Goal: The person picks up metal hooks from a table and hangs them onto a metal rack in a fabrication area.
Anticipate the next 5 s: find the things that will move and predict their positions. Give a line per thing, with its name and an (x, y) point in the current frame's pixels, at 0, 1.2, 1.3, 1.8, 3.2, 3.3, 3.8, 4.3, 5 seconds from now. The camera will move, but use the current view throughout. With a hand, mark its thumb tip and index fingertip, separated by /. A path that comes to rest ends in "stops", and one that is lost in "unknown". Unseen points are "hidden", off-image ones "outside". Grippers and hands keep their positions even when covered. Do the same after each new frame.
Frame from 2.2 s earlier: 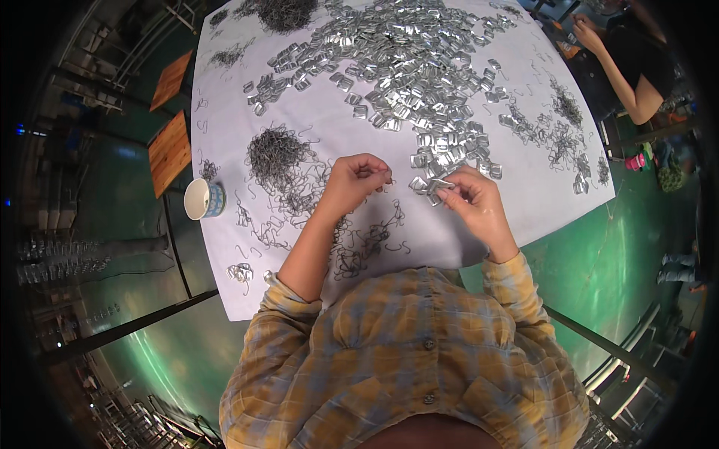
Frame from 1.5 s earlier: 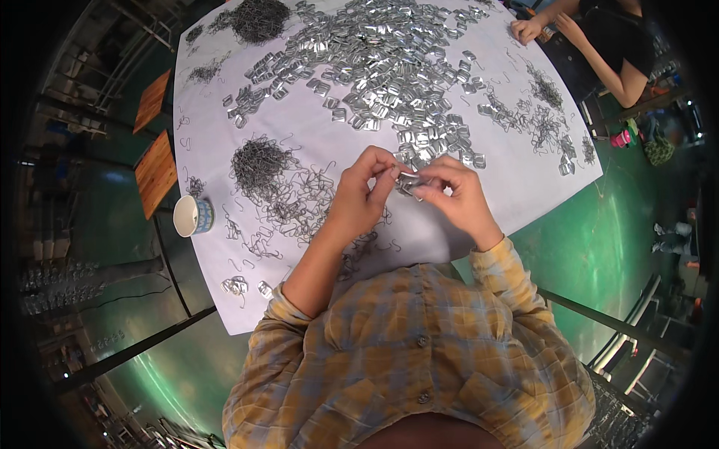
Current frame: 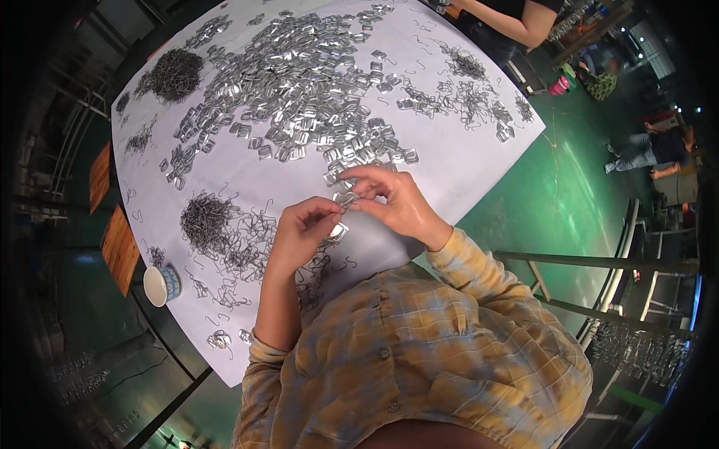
chain of metal buckles and hooks: (343, 209) (347, 186) (347, 186) (350, 189) (346, 186) (344, 188) (347, 187) (351, 186) (342, 173)
left hand: (338, 217)/(341, 212) (329, 169)/(324, 170) (330, 169)/(325, 170) (334, 189)/(332, 187) (341, 190)/(337, 187) (341, 190)/(336, 188) (340, 196)/(336, 192) (343, 199)/(339, 195) (286, 189)/(284, 186)
right hand: (357, 205)/(345, 174) (363, 187)/(350, 148) (361, 187)/(348, 148) (355, 193)/(342, 149) (348, 167)/(345, 165) (348, 168)/(345, 166) (355, 184)/(352, 171) (356, 191)/(355, 187) (348, 173)/(346, 162)

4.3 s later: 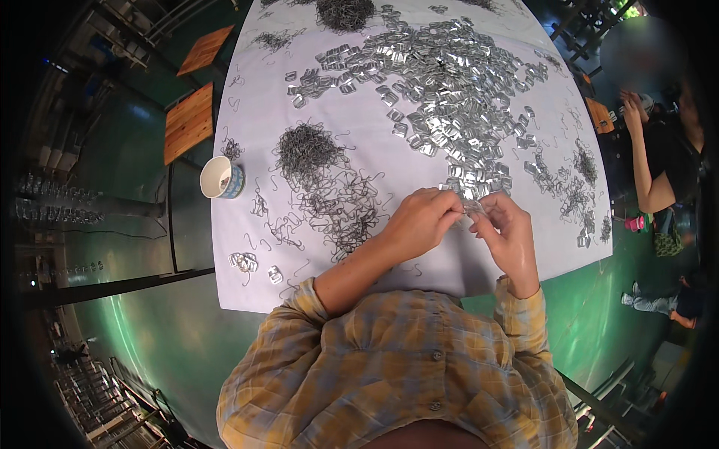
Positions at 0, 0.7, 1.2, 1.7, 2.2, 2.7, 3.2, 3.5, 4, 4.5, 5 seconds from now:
chain of metal buckles and hooks: (472, 210) (474, 196) (459, 196) (448, 190) (477, 222) (485, 200) (545, 263) (563, 318) (501, 334) (473, 331) (466, 326)
silver metal buckle: hidden hidden hidden (494, 216) (514, 184) (496, 197) hidden hidden hidden hidden hidden
left hand: (458, 216)/(457, 211) (404, 174)/(403, 171) (448, 181)/(450, 175) (438, 176)/(439, 170) (477, 212)/(480, 205) (475, 207)/(475, 196) (468, 168)/(464, 139) (480, 213)/(484, 195) (475, 235)/(477, 217) (369, 182)/(368, 184) (376, 184)/(371, 186)
right hand: (474, 217)/(474, 213) (478, 199)/(482, 189) (461, 208)/(466, 201) (484, 218)/(494, 209) (515, 189)/(521, 167) (492, 205)/(500, 188) (572, 276)/(587, 267) (591, 337)/(603, 326) (510, 341)/(516, 335) (472, 333)/(475, 326) (464, 331)/(469, 324)

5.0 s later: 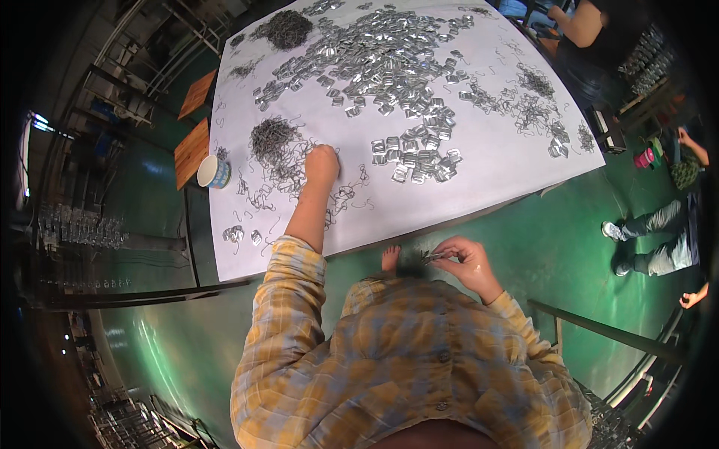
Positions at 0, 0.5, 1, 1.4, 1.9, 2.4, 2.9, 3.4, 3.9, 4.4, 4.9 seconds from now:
chain of metal buckles and hooks: (435, 255) (441, 251) (456, 245) (446, 248) (433, 262) (435, 239) (427, 244) stops
silver metal buckle: hidden hidden hidden hidden (447, 166) (437, 215) (434, 229) hidden hidden hidden hidden
left hand: (329, 154)/(327, 157) (409, 174)/(407, 172) (448, 232)/(450, 230) (439, 242)/(439, 242) (431, 254)/(431, 252) (430, 239)/(429, 235) (418, 242)/(418, 239) (364, 176)/(362, 174) (419, 230)/(420, 224) (422, 239)/(427, 233) (422, 240)/(426, 235)
right hand: (435, 262)/(437, 251) (444, 255)/(445, 242) (456, 246)/(465, 221) (461, 227)/(463, 210) (445, 171)/(451, 162) (437, 216)/(439, 206) (434, 233)/(436, 228) (438, 242)/(440, 236) (437, 240)/(436, 233) (439, 244)/(438, 235) (438, 247)/(435, 237)

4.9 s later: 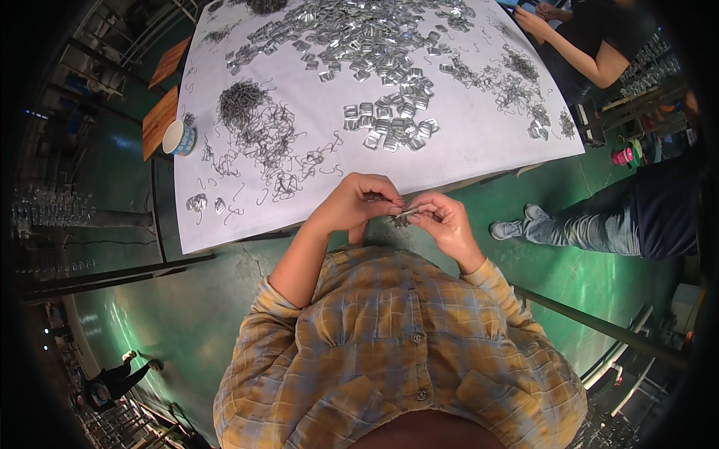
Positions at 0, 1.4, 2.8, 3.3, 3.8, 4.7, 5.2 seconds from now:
chain of metal buckles and hooks: (402, 217) (407, 219) (388, 208) (391, 213) (393, 200) (397, 211) (399, 218)
silver metal buckle: hidden (420, 144) (394, 204) (398, 208) hidden hidden hidden
silver metal buckle: hidden hidden (424, 129) (424, 129) (424, 129) (427, 130) (420, 155)
left hand: (395, 208)/(400, 204) (402, 209)/(399, 207) (344, 172)/(344, 171) (318, 144)/(317, 141) (382, 205)/(380, 203) (387, 205)/(387, 203) (394, 202)/(391, 199)
right hand: (411, 217)/(410, 206) (416, 153)/(419, 137) (398, 213)/(398, 205) (400, 216)/(402, 207) (395, 208)/(398, 201) (426, 147)/(432, 140) (416, 166)/(414, 150)

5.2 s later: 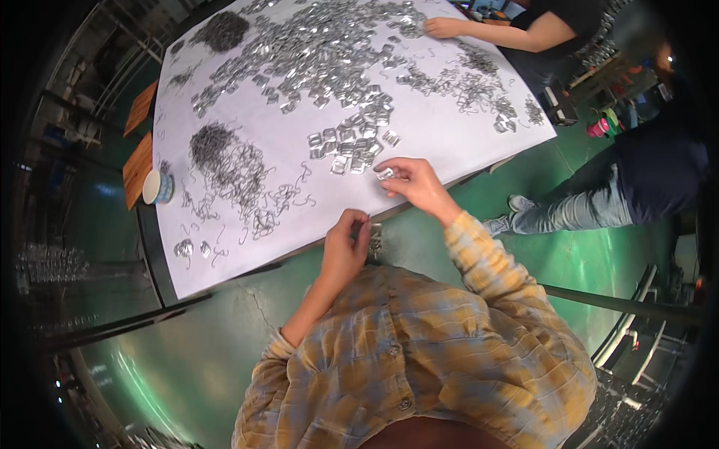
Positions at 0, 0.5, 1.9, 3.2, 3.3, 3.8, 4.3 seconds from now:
chain of metal buckles and hooks: (375, 238) (395, 233) (508, 225) (393, 258) (379, 253) (361, 245) (375, 244)
silver metal buckle: (385, 174) (398, 216) hidden hidden hidden hidden hidden
left hand: (368, 224)/(365, 221) (388, 228)/(384, 224) (505, 140)/(505, 128) (357, 169)/(346, 156) (306, 173)/(306, 171) (307, 176)/(304, 178) (306, 182)/(306, 180)
right hand: (385, 184)/(381, 168) (403, 226)/(395, 195) (512, 246)/(523, 227) (405, 258)/(398, 248) (393, 257)/(383, 248) (374, 250)/(365, 238) (379, 246)/(377, 236)

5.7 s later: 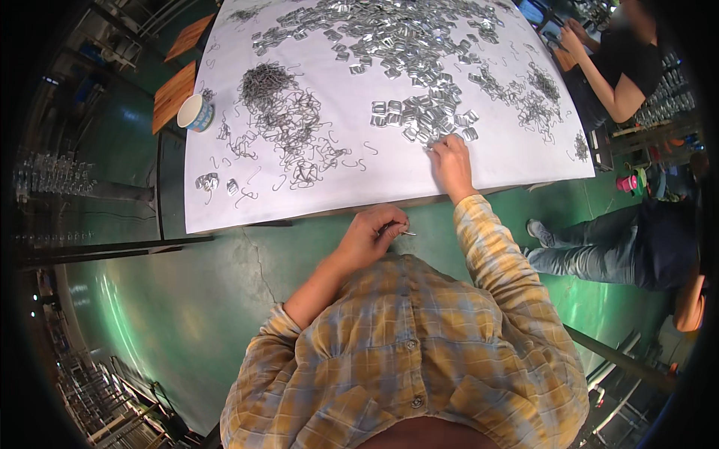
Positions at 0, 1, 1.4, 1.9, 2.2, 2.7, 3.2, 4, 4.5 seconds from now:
chain of metal buckles and hooks: (407, 233) (404, 217) (417, 213) (415, 218) (412, 216) (409, 228) (405, 211) (382, 226) (378, 216)
silver metal buckle: (434, 145) (414, 213) hidden hidden hidden hidden hidden hidden hidden
silver metal buckle: hidden (445, 157) (445, 157) (445, 157) (445, 157) (448, 151) (403, 208) hidden hidden
left hand: (402, 226)/(403, 225) (374, 167)/(373, 169) (379, 160)/(379, 158) (412, 216)/(414, 212) (405, 211)/(409, 208) (402, 222)/(402, 217) (396, 219)/(394, 211) (287, 138)/(288, 137) (303, 151)/(303, 149)
right hand: (429, 156)/(431, 145) (418, 219)/(425, 216) (430, 218)/(435, 214) (425, 220)/(431, 216) (423, 219)/(424, 209) (439, 161)/(443, 157) (410, 210)/(410, 201) (399, 230)/(396, 221) (385, 224)/(385, 212)

